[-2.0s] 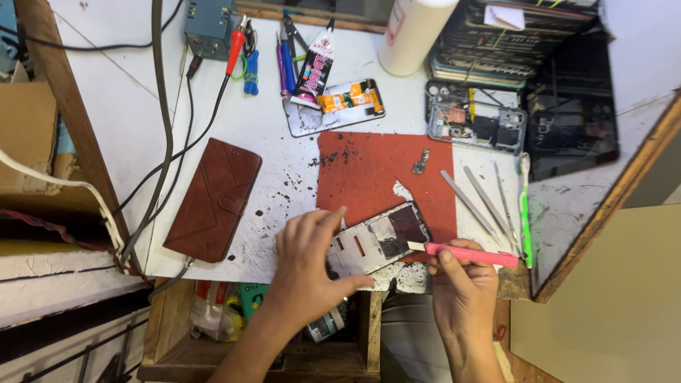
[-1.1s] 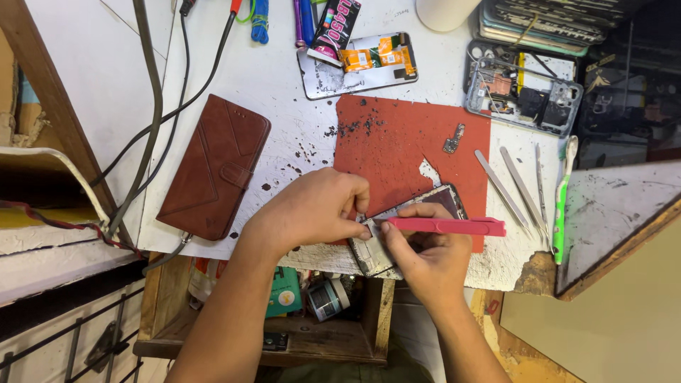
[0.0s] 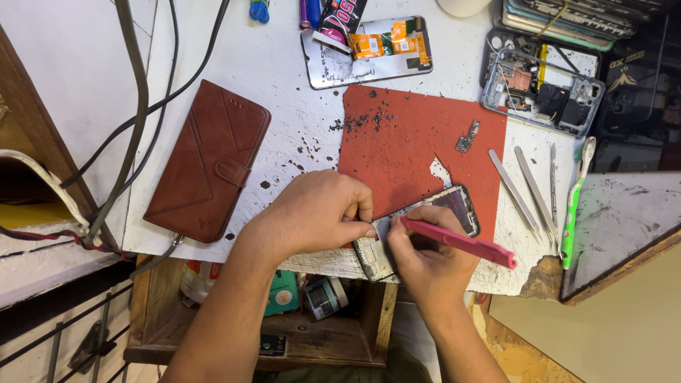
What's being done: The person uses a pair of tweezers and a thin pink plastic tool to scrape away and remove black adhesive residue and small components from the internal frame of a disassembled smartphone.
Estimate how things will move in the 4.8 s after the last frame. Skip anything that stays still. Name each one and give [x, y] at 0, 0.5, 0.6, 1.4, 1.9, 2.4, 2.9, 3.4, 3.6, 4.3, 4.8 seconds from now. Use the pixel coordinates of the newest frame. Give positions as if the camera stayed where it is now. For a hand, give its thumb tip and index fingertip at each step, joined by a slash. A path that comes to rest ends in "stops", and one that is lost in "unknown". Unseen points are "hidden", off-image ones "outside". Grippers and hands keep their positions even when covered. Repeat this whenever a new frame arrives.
pink plastic scraper knife: [455, 240] [465, 234] [465, 233] [469, 242] [472, 227] [473, 237] [476, 225] [477, 235] [477, 234] [474, 238] [470, 239]
left hand: [370, 237]/[356, 226] [369, 240]/[367, 221] [368, 239]/[368, 221] [369, 238]/[368, 222] [370, 239]/[383, 218] stops
right hand: [395, 219]/[409, 218] [401, 227]/[420, 218] [399, 225]/[418, 217] [406, 217]/[423, 216] [406, 221]/[423, 213] [414, 212]/[430, 213] [411, 219]/[429, 209] [416, 213]/[432, 212] [412, 217]/[430, 213] [416, 213]/[433, 212] [410, 217]/[426, 215]

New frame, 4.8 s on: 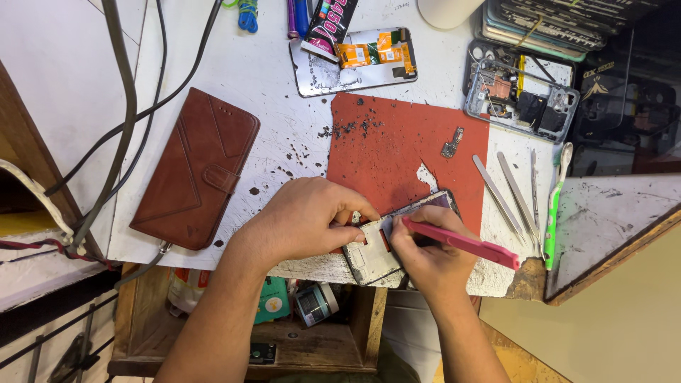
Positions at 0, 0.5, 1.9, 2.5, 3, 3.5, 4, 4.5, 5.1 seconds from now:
pink plastic scraper knife: [458, 240] [463, 227] [458, 224] [461, 228] [461, 232] [506, 238] [523, 226] [511, 219] [476, 221]
left hand: [358, 242]/[374, 222] [359, 242]/[375, 224] [358, 242]/[374, 223] [356, 240]/[374, 223] [356, 241]/[373, 222] [361, 237]/[376, 220] [406, 221]/[402, 211] [410, 197]/[401, 195] [389, 203]/[414, 164]
right hand: [399, 221]/[414, 219] [399, 218]/[426, 209] [397, 220]/[423, 210] [400, 217]/[423, 213] [399, 218]/[424, 214] [435, 216]/[462, 212] [466, 218]/[481, 205] [456, 213]/[468, 203] [412, 217]/[430, 209]

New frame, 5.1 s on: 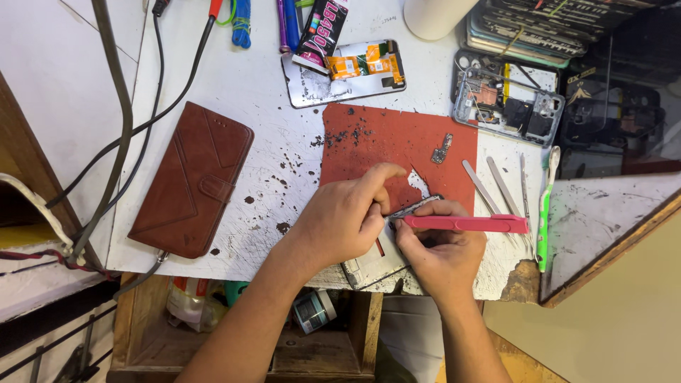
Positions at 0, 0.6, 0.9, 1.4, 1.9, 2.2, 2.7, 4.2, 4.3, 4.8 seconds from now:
pink plastic scraper knife: [462, 223] [455, 231] [460, 236] [458, 237] [456, 238] [453, 239] [458, 239] [459, 235] [463, 235] [453, 228]
left hand: [375, 210]/[397, 171] [383, 229]/[372, 220] stops

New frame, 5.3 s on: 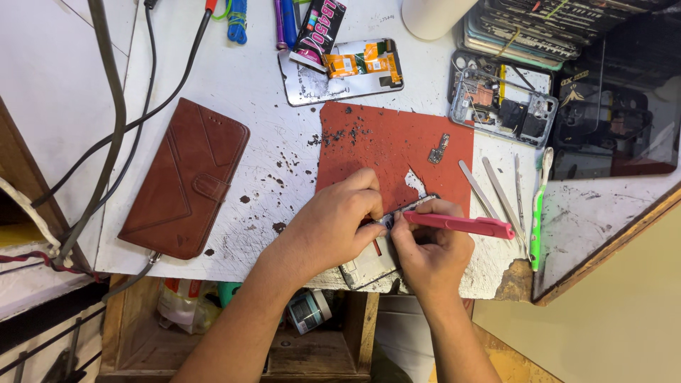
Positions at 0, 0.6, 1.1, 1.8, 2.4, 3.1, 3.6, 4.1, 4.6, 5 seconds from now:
pink plastic scraper knife: [455, 223] [458, 224] [455, 226] [462, 235] [468, 222] [467, 233] [460, 234] [461, 234] [460, 225] [472, 223]
right hand: [398, 218]/[421, 208] [400, 217]/[423, 210] [393, 222]/[418, 214] [400, 220]/[423, 217] [407, 219]/[430, 211] [404, 217]/[426, 214] [403, 216]/[423, 216] [405, 215]/[424, 215] [404, 215]/[428, 210] [409, 215]/[435, 209]

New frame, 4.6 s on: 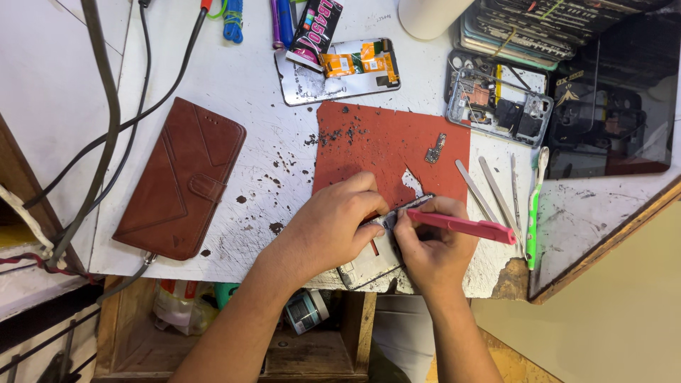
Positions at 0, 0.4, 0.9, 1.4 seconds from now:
pink plastic scraper knife: [458, 224] [469, 223] [478, 233] [496, 240]
left hand: [381, 232]/[379, 220] [382, 234]/[380, 219] [394, 228]/[388, 221] [385, 223]/[378, 219]
right hand: [401, 215]/[425, 210] [407, 215]/[432, 209] [411, 230]/[424, 223] [433, 223]/[448, 216]

